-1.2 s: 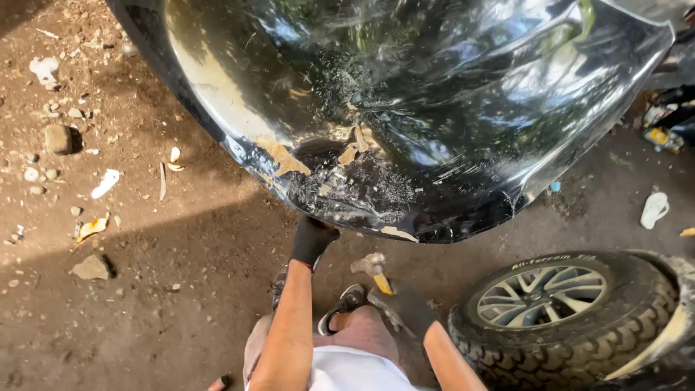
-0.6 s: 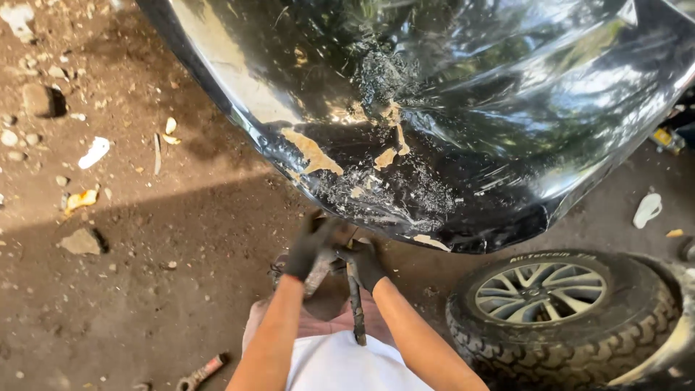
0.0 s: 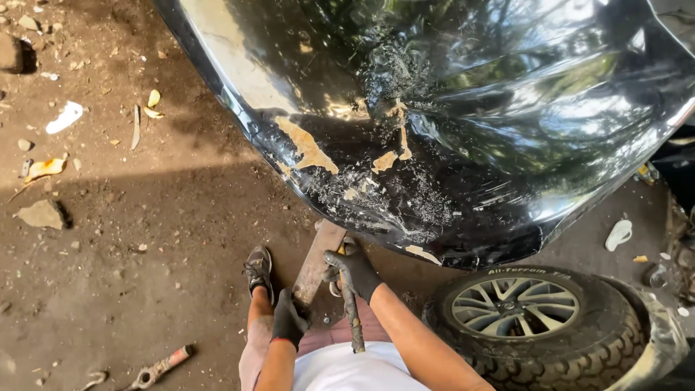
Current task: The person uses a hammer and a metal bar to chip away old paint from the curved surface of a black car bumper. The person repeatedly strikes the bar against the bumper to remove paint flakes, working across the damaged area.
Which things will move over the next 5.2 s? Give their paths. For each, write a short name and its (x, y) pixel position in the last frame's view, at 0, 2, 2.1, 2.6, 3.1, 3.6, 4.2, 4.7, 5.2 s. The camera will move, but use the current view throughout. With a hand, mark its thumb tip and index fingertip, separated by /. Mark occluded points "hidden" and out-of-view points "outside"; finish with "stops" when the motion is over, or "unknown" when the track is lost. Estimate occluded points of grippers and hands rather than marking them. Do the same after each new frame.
yellow-handled ball-peen hammer: (347, 293) (362, 279) (377, 278) (383, 306) (350, 265) (344, 268) (346, 258) (349, 267) (348, 270)
flat metal bar: (316, 264) (316, 257) (321, 258) (317, 257) (311, 252) (318, 248) (319, 243) (320, 252) (318, 253)
left hand: (302, 294)/(299, 293) (304, 280)/(301, 273) (308, 283)/(297, 268) (300, 273)/(298, 267) (288, 272)/(294, 268) (289, 266)/(299, 264) (310, 276)/(302, 264) (313, 279)/(303, 264) (315, 278)/(301, 258)
right hand: (328, 253)/(330, 251) (340, 252)/(346, 258) (358, 268)/(363, 261) (359, 308)/(374, 302) (339, 238)/(336, 236) (346, 221)/(347, 225) (344, 220)/(345, 219) (349, 226)/(340, 227) (349, 225)/(341, 223)

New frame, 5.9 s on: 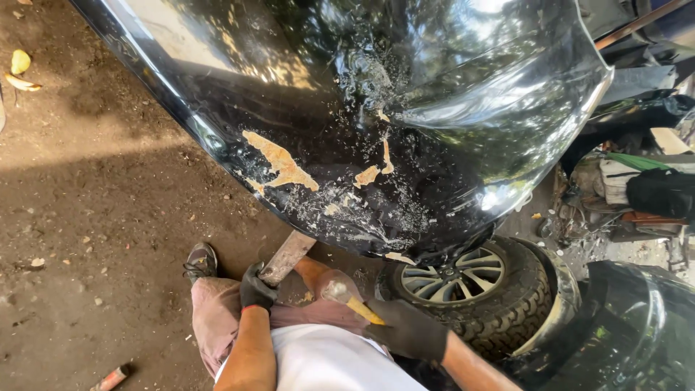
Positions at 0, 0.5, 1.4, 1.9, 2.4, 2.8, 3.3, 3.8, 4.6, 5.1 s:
yellow-handled ball-peen hammer: (382, 323) (430, 233) (415, 225) (432, 228) (416, 236) (423, 246) (412, 274) (430, 245) (418, 232) (428, 220)
left hand: (259, 260)/(266, 260) (263, 269)/(270, 266) (268, 280)/(261, 270) (268, 287)/(253, 272) (265, 280)/(252, 265) (251, 268)/(256, 262) (261, 270)/(260, 259) (269, 274)/(263, 262) (253, 260)/(264, 260) (265, 278)/(258, 263)
right hand: (368, 328)/(372, 316) (415, 223)/(414, 206) (407, 219)/(403, 198) (424, 228)/(421, 209) (418, 234)/(413, 213) (419, 247)/(416, 227) (410, 263)/(405, 238) (421, 240)/(421, 219) (414, 227)/(411, 205) (431, 213)/(426, 193)

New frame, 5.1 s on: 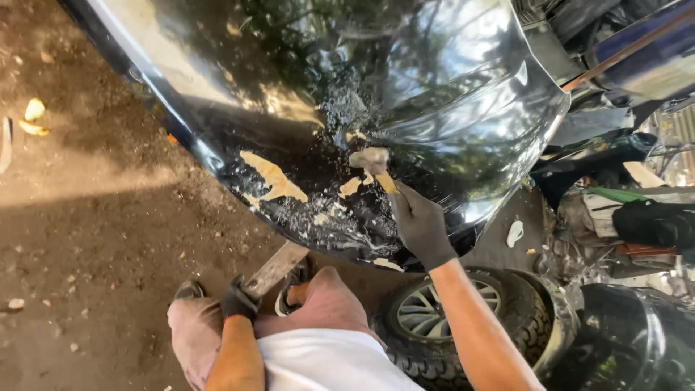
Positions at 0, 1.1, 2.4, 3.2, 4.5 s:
yellow-handled ball-peen hammer: (399, 204) (425, 236) (416, 216) (404, 224) (429, 201)
left hand: (252, 285)/(245, 270) (272, 285)/(256, 264) (239, 258)/(249, 256) (239, 260)/(249, 257) (238, 273)/(251, 274)
right hand: (401, 196)/(397, 180) (426, 226)/(412, 224) (409, 202)/(406, 207) (396, 211)/(398, 213) (429, 193)/(417, 203)

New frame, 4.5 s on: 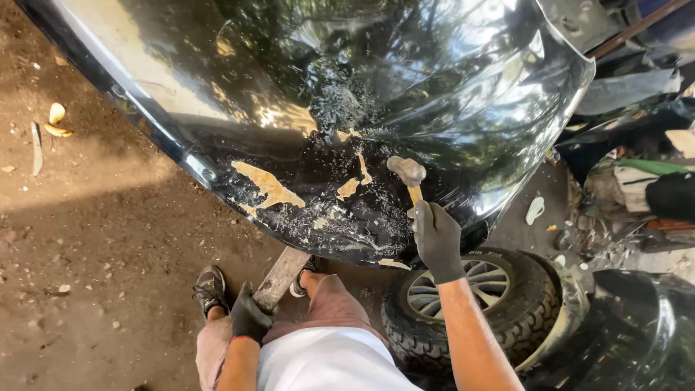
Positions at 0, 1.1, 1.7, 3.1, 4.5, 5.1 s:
yellow-handled ball-peen hammer: (421, 212) (401, 215) (408, 221) (325, 358) (309, 333) (396, 275)
flat metal bar: (281, 277) (271, 264) (272, 281) (295, 297) (294, 294) (305, 293)
left hand: (247, 281)/(260, 281) (239, 264)/(251, 257) (231, 271)/(252, 267) (307, 298)/(305, 297) (304, 257)/(308, 259) (317, 254)/(324, 254)
right hand: (420, 204)/(409, 214) (395, 205)/(392, 208) (406, 214)/(398, 224) (327, 328)/(318, 328) (308, 319)/(306, 329) (399, 269)/(393, 257)

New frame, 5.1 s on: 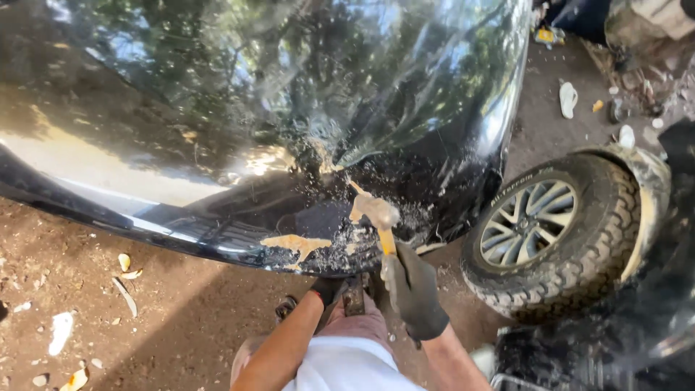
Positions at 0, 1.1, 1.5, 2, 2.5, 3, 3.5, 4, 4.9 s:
yellow-handled ball-peen hammer: (392, 264) (393, 218) (386, 212) (392, 214) (400, 216) (391, 227) (368, 226) (377, 218) (403, 220)
left hand: (349, 255)/(355, 252) (326, 277)/(335, 271) (324, 276)/(332, 270) (325, 274)/(333, 267) (359, 260)/(366, 255) (347, 263)/(355, 256) (350, 268)/(357, 266) (349, 270)/(355, 264) (348, 260)/(355, 260)
right hand: (390, 259)/(385, 249) (388, 210)/(382, 206) (385, 208)/(378, 212) (393, 205)/(385, 218) (395, 207)/(387, 220) (388, 211)/(384, 223) (366, 214)/(364, 226) (376, 205)/(375, 223) (399, 212)/(389, 223)

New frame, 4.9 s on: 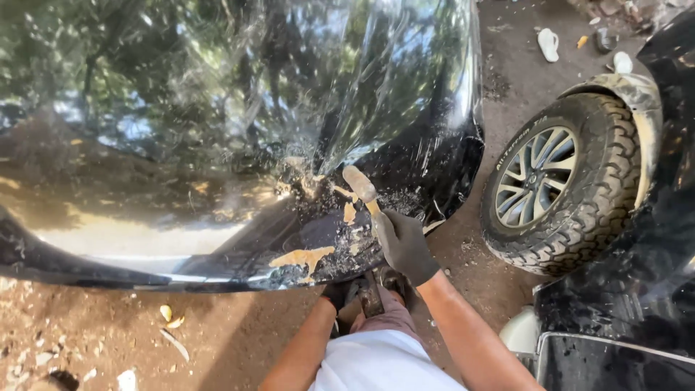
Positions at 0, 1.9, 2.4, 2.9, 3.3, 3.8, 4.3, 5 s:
yellow-handled ball-peen hammer: (382, 223) hidden hidden (429, 265) (397, 243) (369, 194) (363, 194) (355, 203)
flat metal bar: (370, 292) (362, 299) (362, 285) (352, 304) (349, 302) (349, 294) (353, 288) (360, 314)
left hand: (360, 271)/(366, 269) (358, 292)/(361, 296) (354, 281)/(360, 281) (360, 282)/(357, 279) (358, 281)/(354, 277) (359, 280)/(337, 273) (361, 275)/(341, 272) (366, 278)/(344, 275)
right hand: (376, 216)/(371, 229) (355, 350)/(338, 318) outside/(391, 387) (414, 270)/(403, 252) (381, 242)/(376, 230) (362, 202)/(350, 188) (360, 201)/(342, 187) (357, 206)/(343, 200)

